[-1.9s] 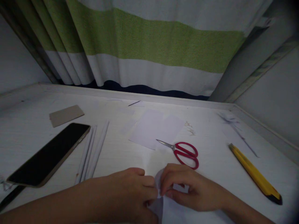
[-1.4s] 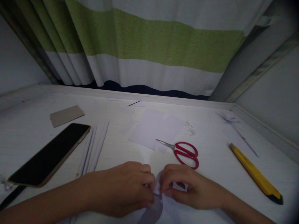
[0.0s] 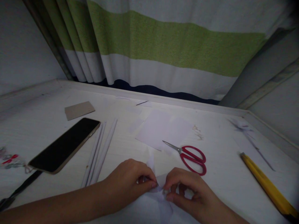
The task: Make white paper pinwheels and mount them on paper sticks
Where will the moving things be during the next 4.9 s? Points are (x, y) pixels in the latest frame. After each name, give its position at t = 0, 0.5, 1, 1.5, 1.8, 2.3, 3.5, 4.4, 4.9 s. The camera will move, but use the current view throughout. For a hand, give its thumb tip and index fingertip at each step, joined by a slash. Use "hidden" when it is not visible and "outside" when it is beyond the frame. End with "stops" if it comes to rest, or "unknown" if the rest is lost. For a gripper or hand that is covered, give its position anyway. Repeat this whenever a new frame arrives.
white paper pinwheel: (160, 191) (159, 190) (157, 192) (156, 194) (156, 195) (156, 197) (158, 189) (158, 185) (159, 185)
left hand: (155, 185)/(158, 189) (149, 191)/(157, 187) (148, 185)/(151, 190) (149, 189)/(150, 196) (149, 191)/(153, 195) (146, 192)/(152, 201) (149, 182)/(151, 195) (152, 179)/(156, 188) (151, 183)/(156, 191)
right hand: (166, 197)/(165, 193) (166, 193)/(165, 192) (165, 197)/(164, 191) (163, 199)/(163, 194) (163, 198)/(163, 195) (161, 199)/(162, 197) (165, 190)/(164, 186) (164, 187)/(164, 183) (163, 186)/(164, 183)

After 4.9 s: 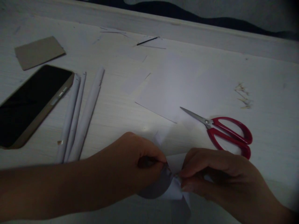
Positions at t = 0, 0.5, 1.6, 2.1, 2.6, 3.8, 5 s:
left hand: (158, 170)/(165, 181) (158, 169)/(165, 181) (159, 169)/(164, 178) (163, 165)/(166, 178) (161, 170)/(167, 183) (162, 173)/(169, 194) (163, 169)/(161, 183)
right hand: (180, 186)/(183, 186) (177, 189)/(177, 188) (180, 191)/(180, 188) (178, 191)/(176, 187) (183, 194)/(182, 188) (187, 199)/(187, 193) (179, 193)/(177, 190)

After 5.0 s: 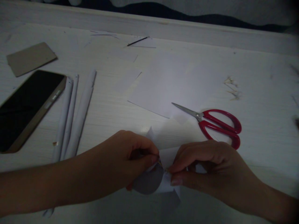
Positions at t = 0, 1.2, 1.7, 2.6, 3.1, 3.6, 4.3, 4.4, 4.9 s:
white paper pinwheel: (161, 172) (157, 170) (159, 169) (169, 158) (178, 159) (179, 159) (183, 157) (185, 159) (172, 153)
left hand: (156, 162)/(155, 176) (156, 163)/(156, 178) (152, 163)/(158, 181) (159, 175)/(163, 162) (157, 177)/(159, 184) (156, 170)/(158, 180) unknown
right hand: (170, 182)/(168, 180) (165, 176)/(163, 175) (165, 175)/(165, 172) (181, 180)/(174, 180) (183, 187)/(192, 158) (182, 182)/(184, 163) unknown

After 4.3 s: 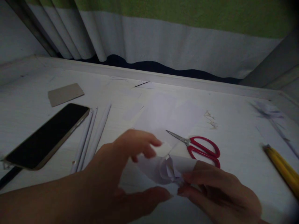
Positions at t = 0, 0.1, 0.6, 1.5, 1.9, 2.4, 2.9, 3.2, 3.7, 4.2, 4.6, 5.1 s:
white paper pinwheel: (170, 170) (170, 171) (165, 169) (158, 105) hidden hidden hidden hidden hidden hidden hidden hidden
rolled white paper stick: (100, 133) (100, 133) (100, 133) (100, 133) (100, 133) (100, 133) (100, 133) (100, 133) (100, 133) (125, 132) hidden hidden
left hand: (157, 195)/(159, 152) (166, 216)/(163, 141) (166, 187)/(175, 175) (175, 100)/(177, 102) unknown
right hand: (182, 193)/(187, 183) (183, 196)/(189, 184) (177, 187)/(180, 178) (183, 112)/(169, 103) unknown

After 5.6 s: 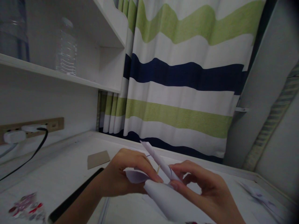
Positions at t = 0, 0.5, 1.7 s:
white paper pinwheel: (154, 189) (154, 188) (157, 204)
rolled white paper stick: (167, 170) (169, 172) (169, 184)
left hand: (154, 195)/(160, 184) (154, 193)/(159, 182) (158, 205)/(169, 204)
right hand: (170, 181)/(168, 171) (173, 188)/(169, 172) (172, 201)/(167, 181)

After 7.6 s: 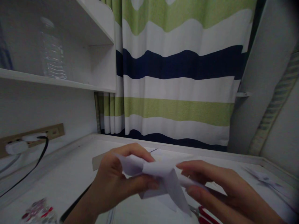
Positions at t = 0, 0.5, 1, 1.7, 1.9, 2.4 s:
white paper pinwheel: (158, 175) (150, 154) (156, 130) (165, 126) (162, 128) (168, 133)
rolled white paper stick: (188, 183) (174, 172) (174, 151) (163, 159) (159, 159) (159, 168)
left hand: (155, 183)/(151, 165) (152, 153)/(145, 149) (125, 125)/(135, 126) (162, 150)/(166, 145) (162, 152)/(164, 150) (164, 157)/(168, 158)
right hand: (191, 193)/(180, 170) (172, 175)/(163, 167) (171, 153)/(168, 149) (159, 155)/(158, 152) (154, 164)/(156, 162) (188, 140)/(184, 141)

